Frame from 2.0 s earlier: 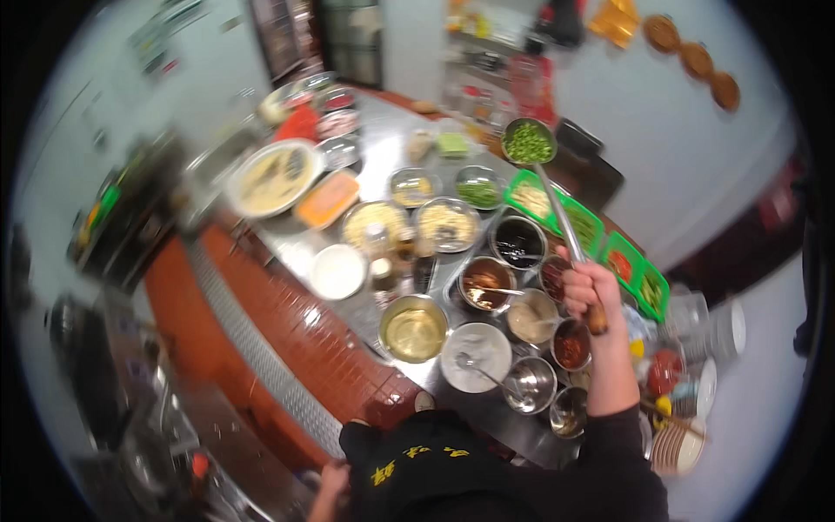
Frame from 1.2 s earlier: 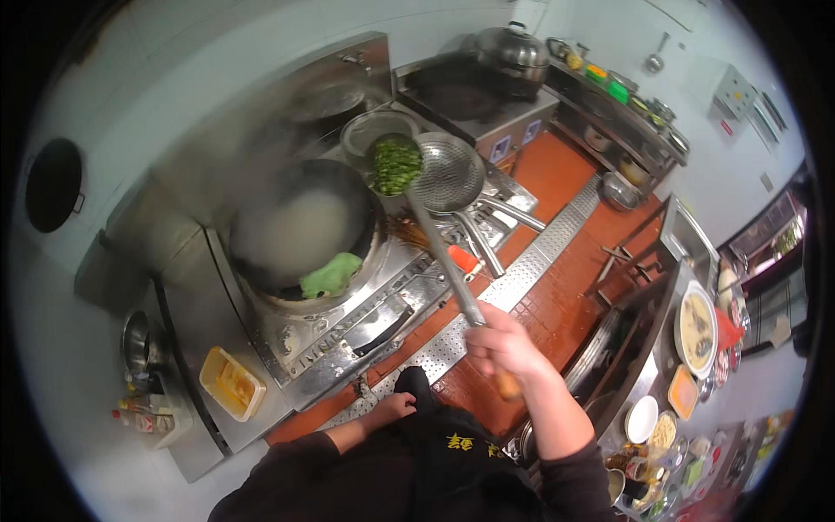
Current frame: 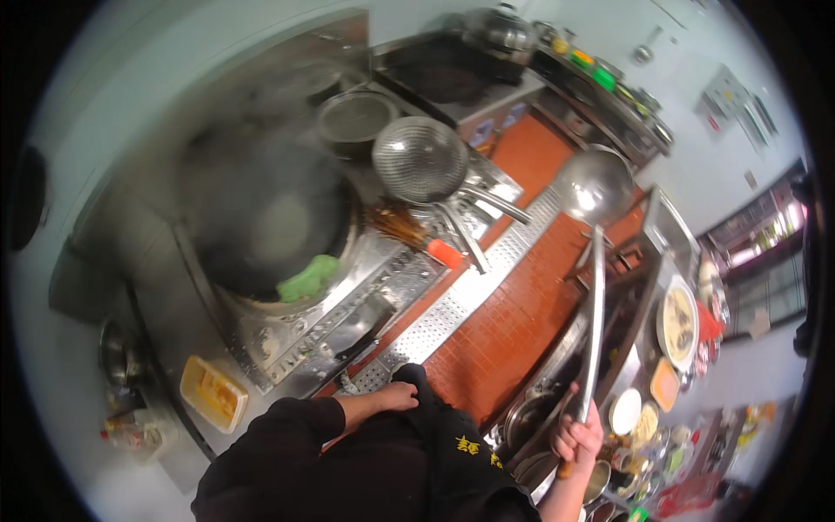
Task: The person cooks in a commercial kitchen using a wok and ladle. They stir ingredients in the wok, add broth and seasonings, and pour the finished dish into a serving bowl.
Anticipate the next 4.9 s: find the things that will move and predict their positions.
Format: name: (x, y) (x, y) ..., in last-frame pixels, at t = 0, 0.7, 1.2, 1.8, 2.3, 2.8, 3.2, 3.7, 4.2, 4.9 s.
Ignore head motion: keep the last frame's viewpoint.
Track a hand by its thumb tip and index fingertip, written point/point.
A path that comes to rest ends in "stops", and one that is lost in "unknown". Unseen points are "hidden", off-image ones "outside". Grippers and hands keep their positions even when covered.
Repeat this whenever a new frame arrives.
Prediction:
long steel ladle with wooden handle: (596, 300) outside outside (677, 500) (409, 275) (290, 257) (295, 252) (297, 253) (297, 260) (332, 251)
left hand: (415, 402)/(413, 394) (407, 380)/(404, 378) (434, 399)/(433, 396) (417, 405)/(416, 401) (363, 418)/(367, 418) (375, 448)/(376, 449) (404, 433)/(403, 433) (411, 429)/(412, 430) (408, 435)/(407, 436) (392, 439)/(393, 439)
right hand: (576, 424)/(577, 382) outside outside outside/(650, 513) (456, 371)/(442, 327) (347, 275)/(330, 253) (330, 268)/(325, 266) (334, 280)/(333, 274) (346, 275)/(338, 270) (385, 295)/(381, 268)

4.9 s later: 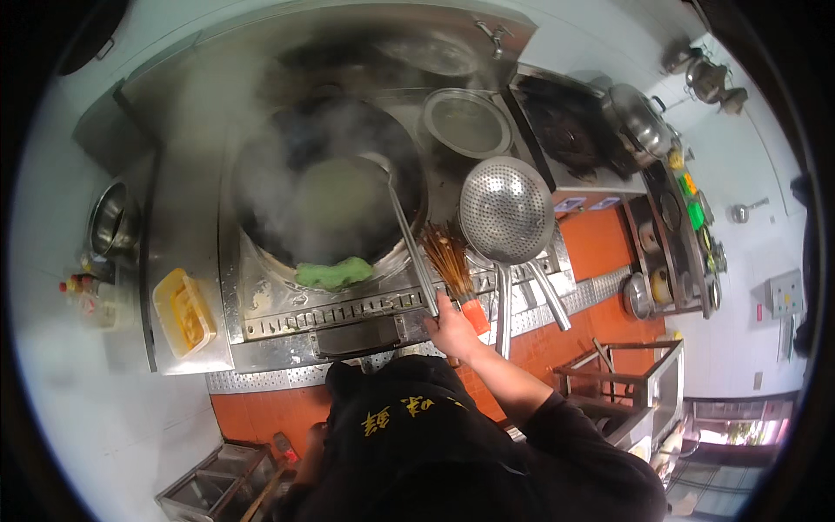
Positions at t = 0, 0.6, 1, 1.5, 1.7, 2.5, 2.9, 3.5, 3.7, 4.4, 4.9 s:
left hand: (327, 422)/(327, 422) (331, 426)/(330, 424) (333, 424)/(331, 424) (332, 421)/(330, 420) (330, 421)/(327, 418) (334, 420)/(335, 422) (334, 420)/(334, 421) (331, 417)/(331, 416) (328, 412)/(330, 412) (320, 402)/(320, 401) (318, 397)/(319, 397)

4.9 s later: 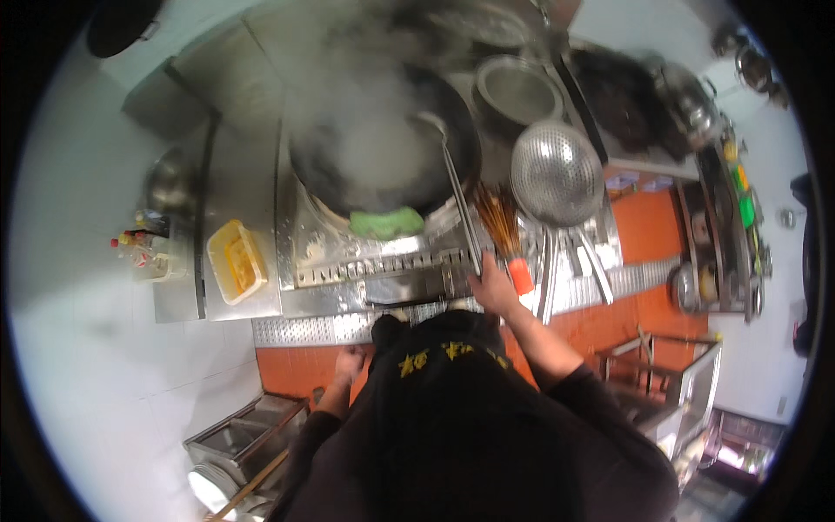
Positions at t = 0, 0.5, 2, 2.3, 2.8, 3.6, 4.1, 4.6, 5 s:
long steel ladle with wooden handle: (459, 198) (458, 202) (470, 165) (492, 185) (615, 311) (696, 480) (680, 498) stops
large black wok: (382, 141) (382, 141) (385, 143) (384, 150) (438, 176) (666, 362) (689, 411) (693, 412) (699, 417)
green cloth: (386, 223) (386, 223) (390, 225) (377, 230) (363, 288) (647, 380) (696, 415) (701, 415) (706, 424)
left hand: (361, 350)/(362, 350) (340, 353)/(344, 350) (373, 222)/(371, 220) (349, 222)/(349, 225) (375, 240)/(375, 238) (652, 355)/(654, 349) (698, 404)/(700, 400) (704, 406)/(706, 403) (707, 415)/(709, 412)
right hand: (471, 276)/(484, 258) (469, 276)/(484, 254) (514, 235)/(517, 204) (523, 270)/(527, 238) (573, 376)/(582, 346) (674, 499)/(674, 495) (664, 508)/(666, 503) (661, 504)/(664, 497) (662, 504)/(664, 496)

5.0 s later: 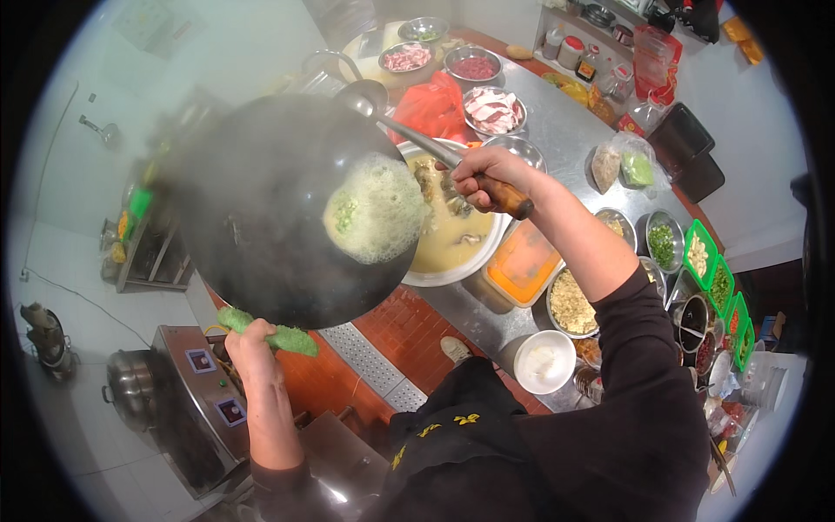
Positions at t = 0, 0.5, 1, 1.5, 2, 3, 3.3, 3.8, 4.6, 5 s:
long steel ladle with wooden handle: (424, 144) (423, 135) (386, 138) (384, 154) (401, 145) (184, 483) outside outside outside outside
large black wok: (298, 213) (298, 203) (295, 216) (293, 214) (291, 175) (272, 411) outside outside outside outside
green cloth: (271, 333) (266, 326) (269, 343) (266, 335) (261, 310) (320, 518) outside outside outside outside
left hand: (265, 323)/(260, 317) (261, 317)/(257, 304) (258, 333)/(251, 313) (262, 328)/(255, 319) (281, 312)/(280, 305) (303, 518)/(297, 506) outside outside outside outside
right hand: (456, 174)/(440, 170) (455, 172)/(439, 168) (442, 176)/(431, 167) (441, 190)/(430, 182) (457, 185)/(439, 173) (331, 367)/(303, 352) (348, 480)/(318, 476) outside outside outside

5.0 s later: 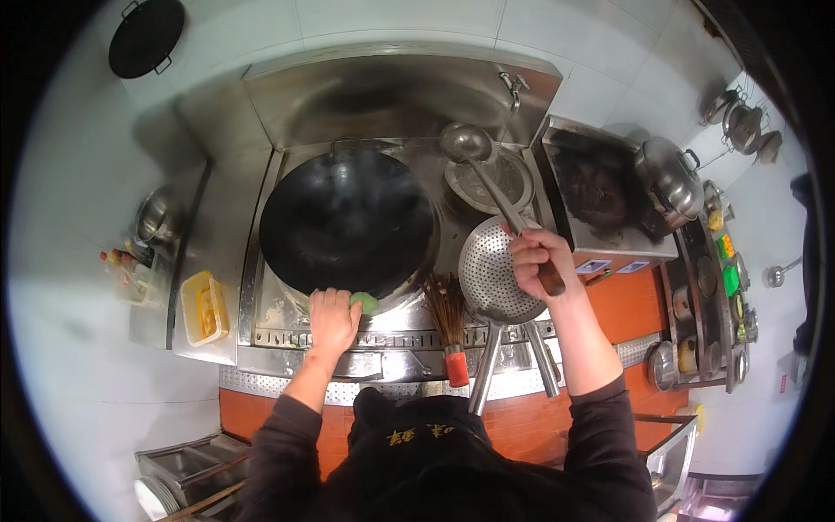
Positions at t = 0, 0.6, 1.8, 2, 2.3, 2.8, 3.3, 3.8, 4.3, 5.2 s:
long steel ladle with wooden handle: (501, 202) (460, 232) (543, 293) (575, 313) (566, 330) (464, 356) (464, 356) (464, 356) hidden hidden
green cloth: (360, 303) (361, 298) (357, 300) (356, 298) (355, 298) (339, 300) stops
bamboo wok brush with red handle: (447, 324) (447, 324) (447, 324) (447, 324) (447, 324) (451, 316) (457, 313) (403, 234) (374, 270) (370, 269)
left hand: (359, 305)/(348, 301) (363, 300)/(353, 301) (355, 299)/(341, 300) (354, 299)/(340, 300) (352, 300)/(340, 298) (353, 369)/(353, 355) (348, 427)/(347, 421) (349, 430)/(346, 423) (347, 445)/(344, 440) (345, 442)/(343, 436)
right hand: (529, 232)/(513, 228) (521, 290)/(520, 275) (528, 352)/(537, 325) (558, 357)/(562, 344) (564, 361)/(571, 356) (456, 366)/(470, 326) (479, 340)/(481, 323) (441, 257)/(425, 226) (412, 267)/(378, 251) (412, 269)/(379, 248)

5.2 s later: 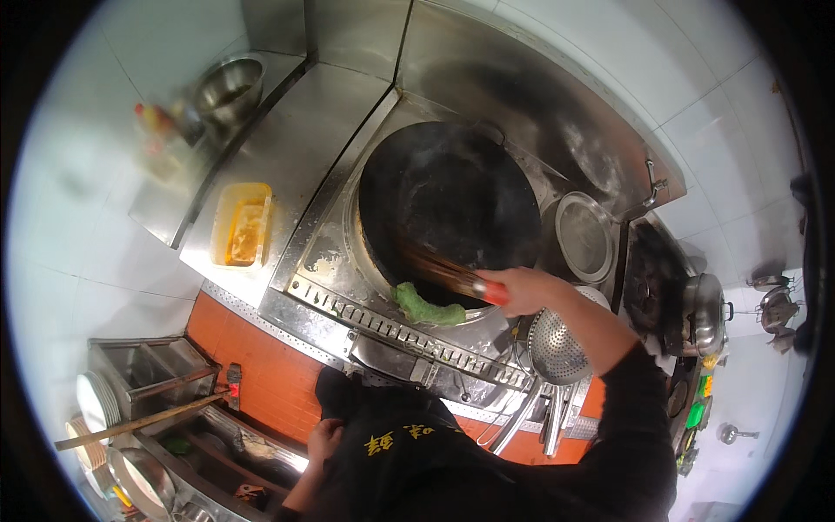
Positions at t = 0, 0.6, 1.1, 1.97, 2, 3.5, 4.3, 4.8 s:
green cloth: (427, 308) (427, 308) (427, 308) (450, 312) (451, 312) (445, 312) (443, 313) (419, 295)
bamboo wok brush with red handle: (453, 275) (481, 267) (474, 269) (445, 276) (448, 276) (509, 226) (445, 263) (535, 333)
left hand: (340, 428)/(338, 421) (338, 429)/(336, 423) (338, 428)/(337, 421) (447, 322)/(443, 312) (447, 322)/(442, 312) (446, 322)/(434, 315) (442, 321)/(430, 313) (406, 306)/(401, 290)
right hand: (504, 304)/(478, 264) (508, 291)/(492, 256) (508, 298)/(486, 259) (491, 305)/(460, 260) (491, 301)/(459, 258) (515, 270)/(512, 238) (494, 304)/(474, 263) (497, 392)/(532, 359)

